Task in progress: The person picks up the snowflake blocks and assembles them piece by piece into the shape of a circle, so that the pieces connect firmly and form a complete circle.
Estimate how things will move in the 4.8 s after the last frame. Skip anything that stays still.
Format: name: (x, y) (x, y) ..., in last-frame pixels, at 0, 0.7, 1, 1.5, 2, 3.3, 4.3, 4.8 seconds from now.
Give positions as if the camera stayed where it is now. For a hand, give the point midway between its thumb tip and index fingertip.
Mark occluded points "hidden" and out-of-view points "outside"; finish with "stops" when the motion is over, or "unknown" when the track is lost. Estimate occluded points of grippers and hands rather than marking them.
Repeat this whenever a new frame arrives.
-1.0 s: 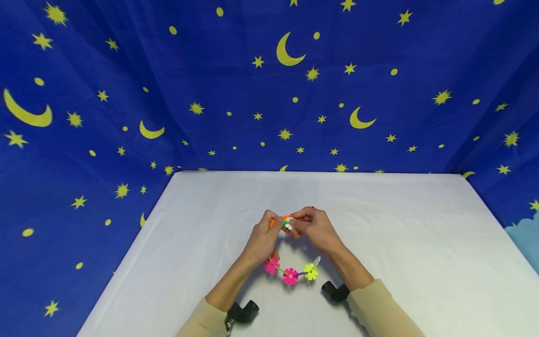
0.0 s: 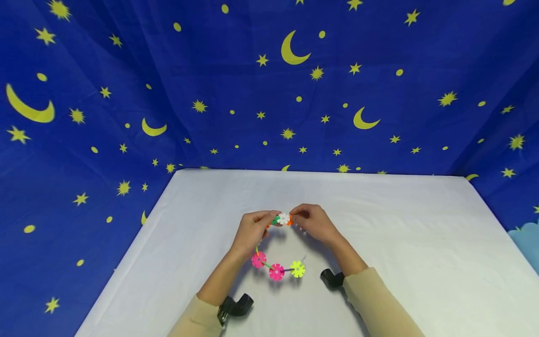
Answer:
multicolored snowflake block chain: (266, 254) (268, 255) (270, 255) (272, 255) (273, 256) (276, 260) (282, 263) (283, 263)
left hand: (276, 213) (278, 214) (277, 213) (277, 213) (279, 215) (285, 219) stops
right hand: (289, 217) (291, 221) (292, 222) (296, 221) (296, 226) (295, 229) (309, 217) (313, 209)

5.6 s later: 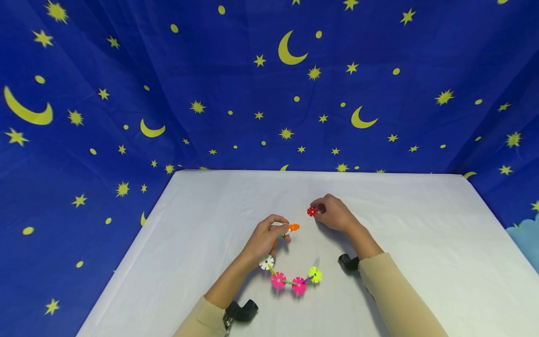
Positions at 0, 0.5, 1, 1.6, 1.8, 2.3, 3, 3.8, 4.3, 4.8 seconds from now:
multicolored snowflake block chain: (281, 267) (283, 267) (284, 267) (285, 268) (286, 270) (288, 271) (295, 272) (302, 262) stops
red snowflake block: (312, 212) (314, 214) (308, 223) (307, 229) (307, 232) (307, 235) (309, 233) (301, 224) (295, 221) (296, 222)
left hand: (287, 225) (285, 225) (288, 225) (289, 226) (290, 228) (296, 230) (298, 231) (294, 222) (290, 217) (291, 218)
right hand: (312, 212) (314, 212) (306, 220) (306, 224) (305, 227) (304, 230) (305, 228) (308, 228) (321, 231) (315, 233)

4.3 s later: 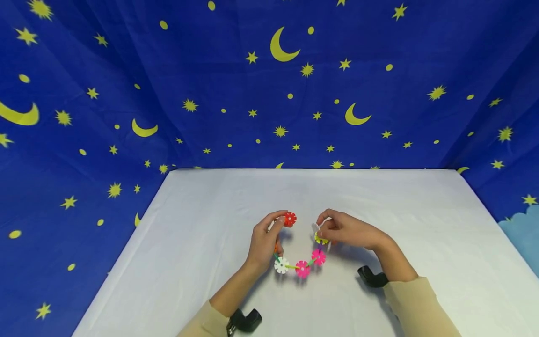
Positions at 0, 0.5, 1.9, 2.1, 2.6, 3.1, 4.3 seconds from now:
multicolored snowflake block chain: (296, 256) (296, 256) (298, 256) (298, 255) (300, 248) (315, 243) (317, 240)
white snowflake block: (272, 225) (273, 225) (276, 230) (277, 229) (281, 223) (300, 221) (311, 217)
orange snowflake block: hidden hidden hidden hidden (291, 221) (310, 219) (320, 219)
red snowflake block: (289, 219) (290, 220) (293, 225) (294, 224) (301, 220) (320, 218) (329, 221)
left hand: (285, 215) (286, 216) (291, 221) (292, 221) (289, 219) (292, 224) (292, 224)
right hand: (316, 229) (310, 231) (303, 235) (302, 235) (307, 229) (325, 230) (333, 235)

